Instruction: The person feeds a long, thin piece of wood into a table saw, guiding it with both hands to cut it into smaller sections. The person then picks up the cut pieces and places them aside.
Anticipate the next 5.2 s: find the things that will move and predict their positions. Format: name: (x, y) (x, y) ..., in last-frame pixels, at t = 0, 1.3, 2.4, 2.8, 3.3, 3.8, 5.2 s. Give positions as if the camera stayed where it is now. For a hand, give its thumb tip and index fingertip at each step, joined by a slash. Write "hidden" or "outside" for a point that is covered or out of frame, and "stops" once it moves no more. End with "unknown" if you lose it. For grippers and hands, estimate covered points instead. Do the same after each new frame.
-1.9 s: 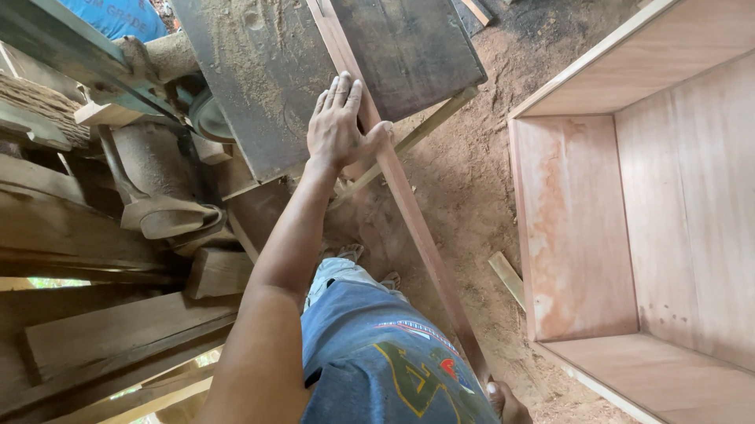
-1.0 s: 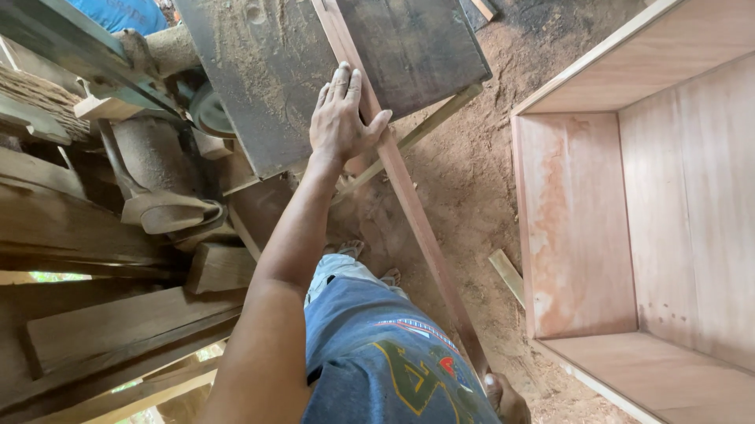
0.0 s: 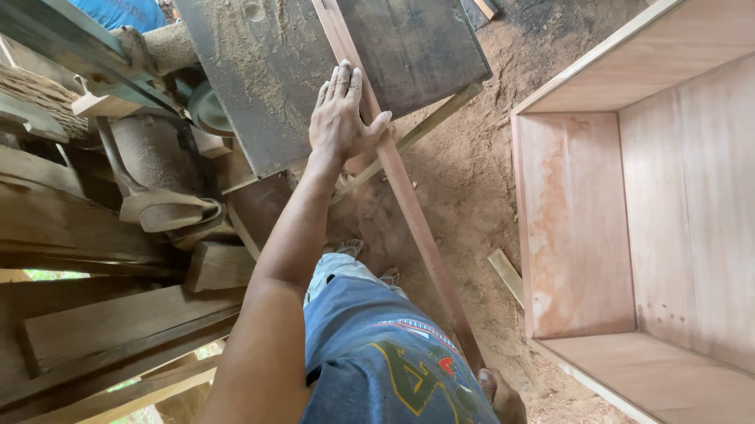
right hand: (485, 375)/(483, 373) (481, 363)/(480, 364) (475, 352)/(472, 360) (474, 363)/(472, 360) (478, 395)/(478, 381) (477, 392)/(482, 377) (480, 379)/(484, 368)

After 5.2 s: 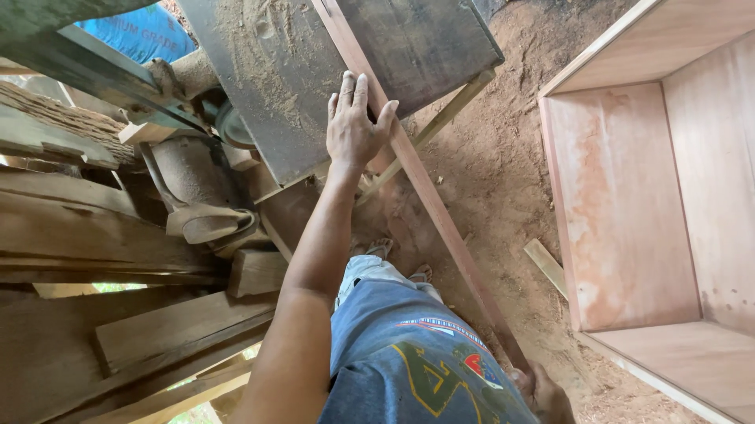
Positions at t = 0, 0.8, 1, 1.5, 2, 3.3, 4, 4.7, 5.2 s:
long thin reddish wooden strip: (421, 180) (419, 179) (419, 180) (420, 177) (416, 176) (413, 172) stops
left hand: (395, 103)/(358, 73) (401, 113)/(355, 72) (401, 110)/(354, 73) (403, 118)/(358, 73) (404, 115)/(354, 74) (402, 112)/(354, 75) (403, 116)/(355, 76) (398, 111)/(352, 75) (403, 115)/(353, 76)
right hand: (518, 373)/(522, 362) (511, 366)/(517, 356) (511, 364)/(517, 353) (508, 360)/(515, 350) (505, 357)/(511, 347) (497, 347)/(503, 338) (494, 340)/(500, 337) (489, 336)/(497, 342) (488, 333)/(493, 336)

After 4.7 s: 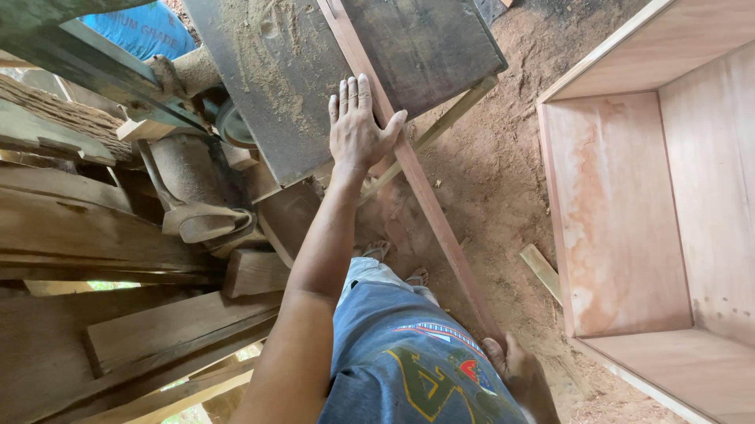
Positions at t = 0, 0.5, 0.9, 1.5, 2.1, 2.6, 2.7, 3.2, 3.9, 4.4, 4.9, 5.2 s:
long thin reddish wooden strip: (413, 171) (412, 170) (413, 168) (411, 165) (410, 163) (409, 160) (409, 161) (408, 160) (409, 158) (408, 156) stops
right hand: (488, 340)/(496, 346) (487, 337)/(491, 340) (488, 333)/(494, 335) (487, 327)/(493, 329) (485, 323)/(491, 322) (483, 319)/(489, 318) (482, 318)/(489, 317) (480, 315)/(488, 313) (478, 310)/(485, 310) (476, 305)/(482, 304) (476, 301)/(483, 297) (475, 299)/(481, 296)

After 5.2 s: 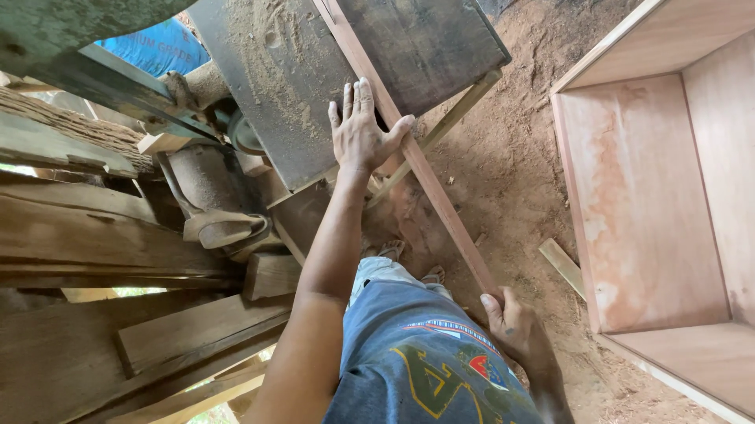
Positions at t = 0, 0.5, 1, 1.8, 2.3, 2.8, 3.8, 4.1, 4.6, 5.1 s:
left hand: (411, 118)/(359, 80) (407, 114)/(358, 78) (404, 112)/(359, 78) (402, 106)/(359, 76) (413, 122)/(366, 78) (409, 118)/(363, 75) (404, 112)/(359, 70) (400, 109)/(358, 67) (396, 103)/(355, 63) (394, 100)/(353, 59)
right hand: (487, 296)/(494, 293) (484, 293)/(492, 289) (481, 289)/(488, 286) (476, 284)/(486, 284) (473, 281)/(483, 279) (493, 323)/(491, 310) (496, 326)/(497, 306) (493, 327)/(494, 305) (488, 323)/(485, 304) (486, 319)/(484, 300)

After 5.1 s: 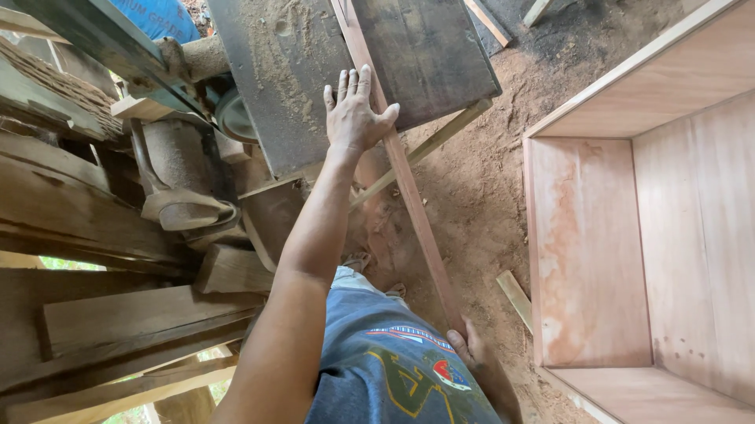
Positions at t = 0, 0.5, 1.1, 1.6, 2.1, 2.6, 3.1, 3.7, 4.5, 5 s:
long thin reddish wooden strip: (400, 165) (400, 164) (399, 158) (400, 164) (399, 159) (399, 155) stops
left hand: (393, 110)/(361, 65) (392, 104)/(361, 61) (391, 97)/(359, 56) (405, 131)/(368, 86) (402, 124)/(367, 82) (401, 121)/(365, 78) (399, 116)/(363, 74) (397, 110)/(362, 69) (406, 134)/(370, 90) (403, 129)/(368, 86)
right hand: (452, 331)/(451, 314) (452, 329)/(456, 310) (451, 323)/(456, 306) (449, 318)/(455, 301) (448, 313)/(452, 298) (445, 310)/(449, 294) (444, 306)/(450, 289) (440, 300)/(443, 285) (437, 294)/(436, 282) (436, 289)/(435, 280)

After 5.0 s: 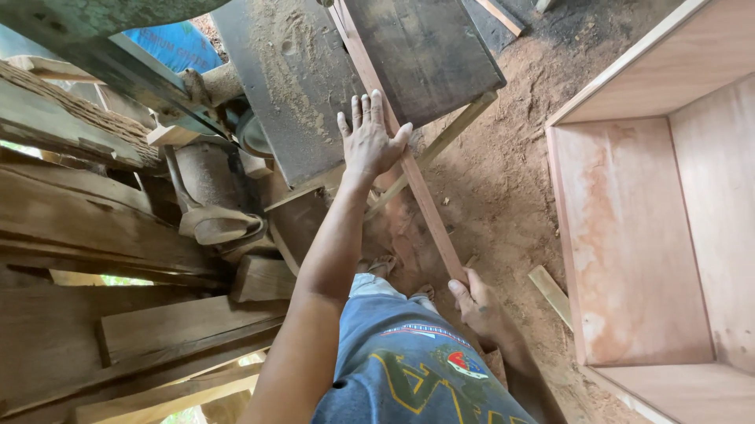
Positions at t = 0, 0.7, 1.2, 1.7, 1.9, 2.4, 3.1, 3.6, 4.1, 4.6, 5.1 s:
left hand: (409, 128)/(371, 90) (406, 121)/(368, 85) (405, 117)/(367, 80) (403, 113)/(366, 77) (402, 112)/(365, 76) (402, 107)/(364, 71) (409, 131)/(372, 89) (405, 127)/(369, 85) (402, 125)/(367, 84) (402, 121)/(365, 81) (399, 116)/(363, 76)
right hand: (453, 282)/(453, 274) (450, 276)/(450, 269) (449, 270)/(449, 264) (449, 266)/(449, 259) (449, 265)/(449, 258) (447, 260)/(447, 254) (442, 255)/(442, 248) (435, 252)/(436, 249) (452, 289)/(449, 263) (449, 283)/(447, 259) (449, 277)/(447, 254)

